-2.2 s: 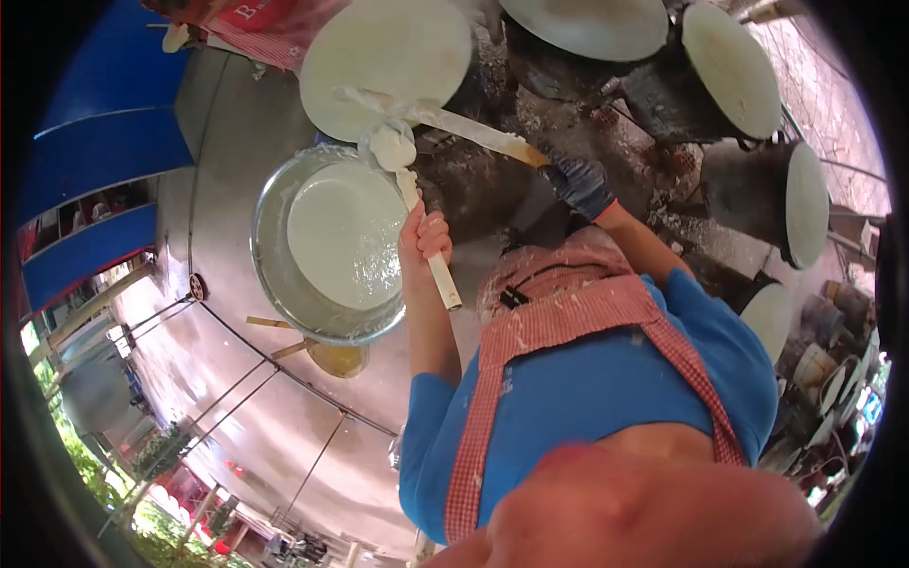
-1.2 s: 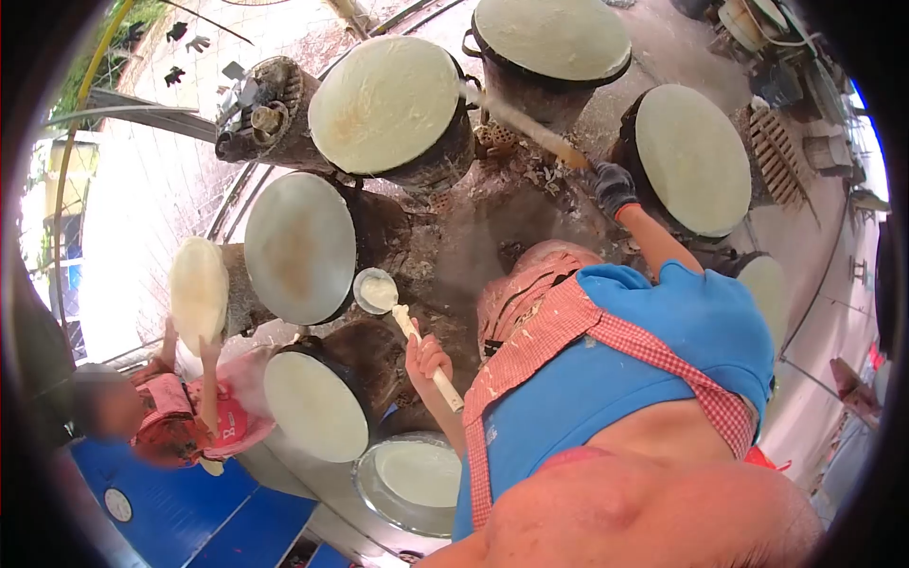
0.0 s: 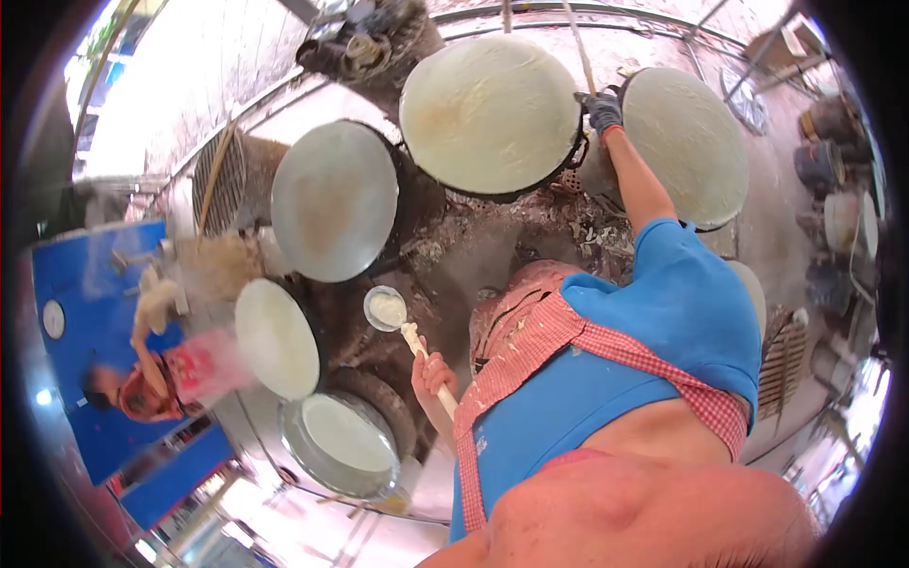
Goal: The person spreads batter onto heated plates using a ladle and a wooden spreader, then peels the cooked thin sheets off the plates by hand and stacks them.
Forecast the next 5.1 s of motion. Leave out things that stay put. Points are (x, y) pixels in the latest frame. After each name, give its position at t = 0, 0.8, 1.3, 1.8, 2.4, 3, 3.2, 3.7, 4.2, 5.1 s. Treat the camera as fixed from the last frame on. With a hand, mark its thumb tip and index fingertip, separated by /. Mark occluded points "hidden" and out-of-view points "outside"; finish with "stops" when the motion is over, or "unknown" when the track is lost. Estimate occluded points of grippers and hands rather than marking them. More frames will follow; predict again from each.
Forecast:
metal ladle with pale handle: (416, 345) (371, 412) (337, 412) (305, 411) (333, 436) (377, 450) (363, 454) outside (290, 530) (301, 207)
long wooden spreader: (581, 50) (487, 117) (221, 173) (138, 218) (199, 296) (327, 446) (342, 441) (236, 518) (289, 472) (334, 185)
thin round cooked sheet: (490, 114) (437, 149) hidden hidden (217, 191) stops
left hand: (419, 357)/(422, 339) (375, 417)/(374, 410) unknown
right hand: (575, 95)/(588, 106) (481, 143)/(504, 131) unknown

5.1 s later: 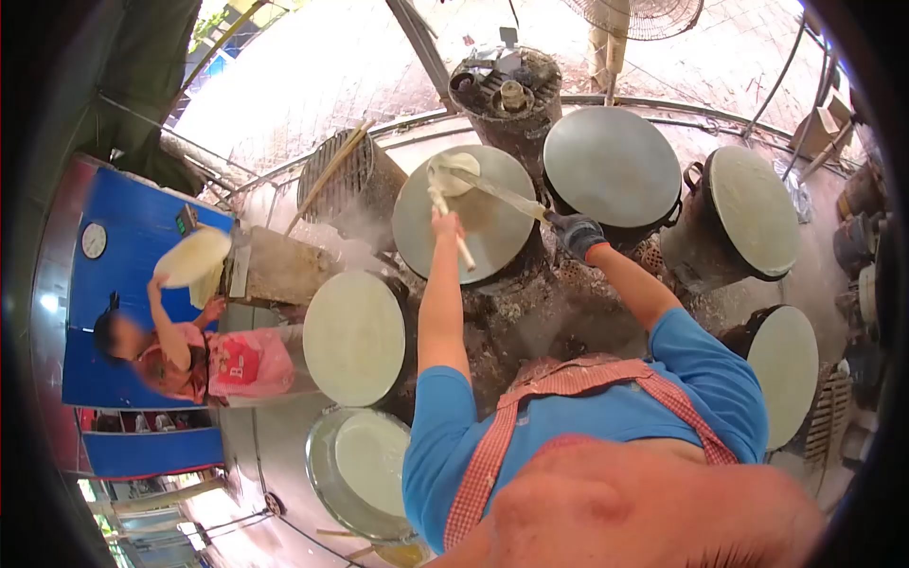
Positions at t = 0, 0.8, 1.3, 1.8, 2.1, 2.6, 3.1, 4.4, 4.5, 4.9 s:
metal ladle with pale handle: (446, 210) (423, 335) (430, 338) (442, 361) (455, 378) (460, 406) (469, 425) (416, 477) (422, 472) (448, 428)
long wooden spreader: (497, 192) (494, 191) (458, 219) (469, 174) (480, 186) (432, 208) (431, 236) (522, 255) (529, 244) (529, 216)
left hand: (460, 213)/(451, 205) (436, 350)/(417, 325) (442, 359)/(421, 335) (468, 376)/(441, 368) (481, 388)/(454, 379) (486, 411)/(460, 409) (494, 426)/(469, 425) (433, 497)/(442, 508) (438, 492)/(447, 503) (458, 453)/(462, 447)
right hand: (556, 228)/(553, 218) (501, 219)/(507, 212) (510, 239)/(507, 237) (510, 196)/(509, 194) (515, 194)/(519, 191) (503, 190)/(497, 190) (487, 197)/(487, 199) (533, 282)/(534, 269) (537, 282)/(538, 270) (552, 255)/(554, 247)

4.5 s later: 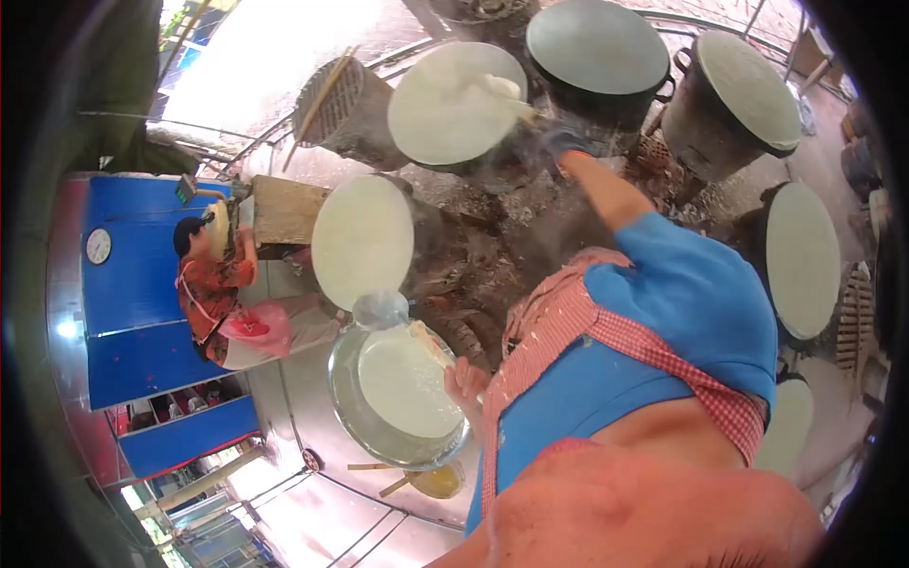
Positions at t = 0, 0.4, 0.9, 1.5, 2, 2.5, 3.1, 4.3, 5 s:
metal ladle with pale handle: (428, 342) (450, 285) (468, 259) (454, 276) (430, 222) (473, 137) (430, 328) (269, 533) (409, 314)
long wooden spreader: (514, 104) (510, 78) (497, 50) (487, 112) (529, 72) (505, 120) (400, 239) (246, 414) (470, 258)
left hand: (448, 366)/(459, 381) (465, 314)/(468, 305) (487, 281)/(485, 299) (458, 287)/(458, 302) (432, 226)/(435, 239) (469, 132)/(471, 141) (433, 335)/(427, 318) (274, 522)/(273, 522) (411, 309)/(417, 319)
right hand: (528, 139)/(529, 130) (539, 110)/(540, 106) (513, 65)/(515, 67) (529, 124)/(526, 128) (541, 88)/(537, 83) (561, 139)/(552, 134) (479, 213)/(477, 206) (306, 375)/(295, 360) (553, 276)/(556, 264)

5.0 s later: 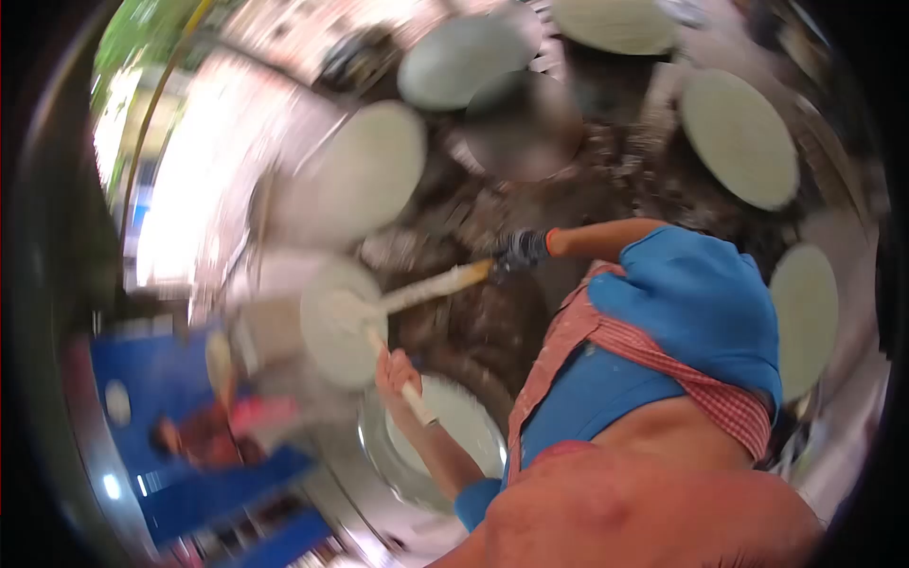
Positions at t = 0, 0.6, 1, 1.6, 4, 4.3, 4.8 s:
metal ladle with pale handle: (384, 355) (452, 46) (428, 48) (428, 141) (469, 230) (458, 237) (435, 255)
long wooden spreader: (423, 291) (526, 28) (524, 29) (482, 40) (485, 72) (565, 61) (523, 76)
left hand: (385, 350)/(392, 356) (457, 48)/(455, 48) (438, 60)/(423, 43) (441, 151)/(421, 136) (494, 230)/(471, 235) (477, 244)/(459, 242) (449, 276)/(452, 279)
right hand: (500, 275)/(501, 263) (571, 48)/(564, 36) (537, 41)/(533, 44) (503, 60)/(506, 59) (535, 23)/(529, 26) (638, 83)/(632, 83) (551, 118)/(544, 108)

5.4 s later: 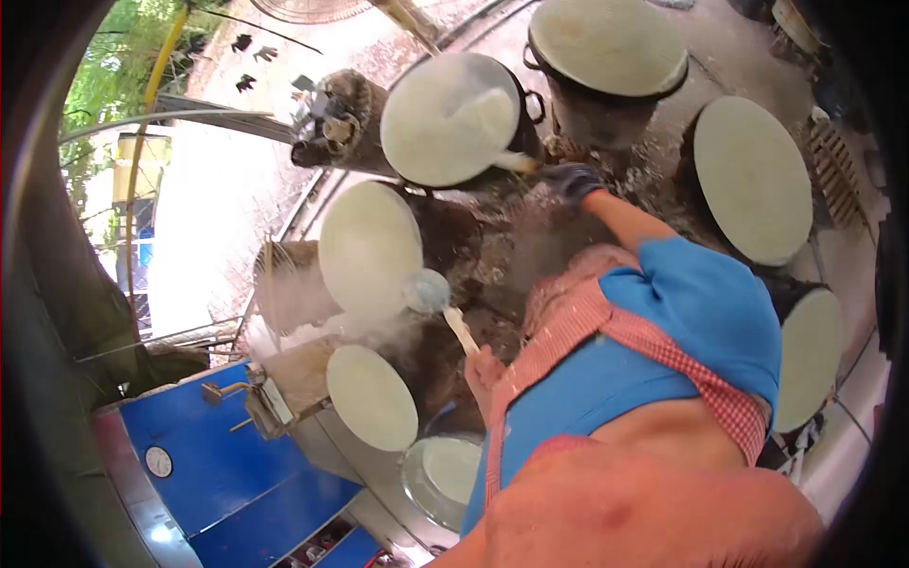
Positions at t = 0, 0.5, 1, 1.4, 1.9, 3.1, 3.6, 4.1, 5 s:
metal ladle with pale handle: (459, 328) (482, 286) (461, 303) (449, 298) (416, 204) (543, 211) (519, 180) (540, 166) (655, 167)
long wooden spreader: (500, 158) (504, 80) (521, 88) (503, 65) (490, 117) (533, 87) (501, 55) outside (865, 250)
thin round cooked sheet: (608, 43) (608, 43) (608, 43) (608, 43) (608, 43) (608, 43) (608, 43) outside (835, 179)
left hand: (471, 351)/(477, 367) (498, 304)/(498, 320) (480, 320)/(477, 334) (456, 312)/(455, 325) (424, 206)/(421, 221) (536, 221)/(534, 236) (513, 194)/(498, 206) (534, 179)/(517, 188) (641, 180)/(648, 192)
right hand: (527, 162)/(532, 158) (527, 96)/(530, 96) (524, 125)/(534, 128) (531, 97)/(535, 102) (542, 119)/(544, 116) (609, 134)/(615, 125) (574, 71)/(577, 66) outside (847, 233)/(846, 247)

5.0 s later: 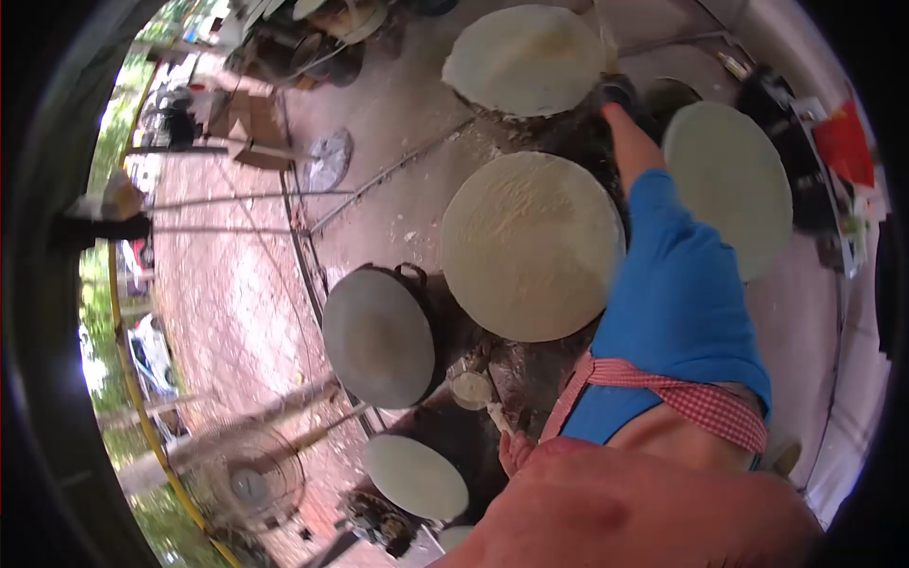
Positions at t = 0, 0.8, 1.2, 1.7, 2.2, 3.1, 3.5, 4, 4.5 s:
metal ladle with pale handle: (496, 413) (678, 550) (717, 488) outside outside (448, 484) (369, 366) (307, 404) (393, 453)
long wooden spreader: (606, 40) outside (692, 548) outside outside (460, 379) (377, 349) (377, 312) (361, 347)
thin round cooked sheet: (525, 60) hidden hidden hidden hidden (517, 86) stops
left hand: (503, 430)/(512, 438) (685, 542)/(678, 546) (715, 488)/(719, 487) outside outside (451, 486)/(457, 488) (367, 364)/(351, 358) (329, 404)/(304, 403) (413, 460)/(391, 450)
right hand: (590, 73)/(607, 73) (569, 549)/(559, 549) (665, 560)/(661, 560) outside outside (551, 342)/(550, 324) (440, 346)/(434, 333) (404, 340)/(404, 325) (413, 339)/(409, 331)

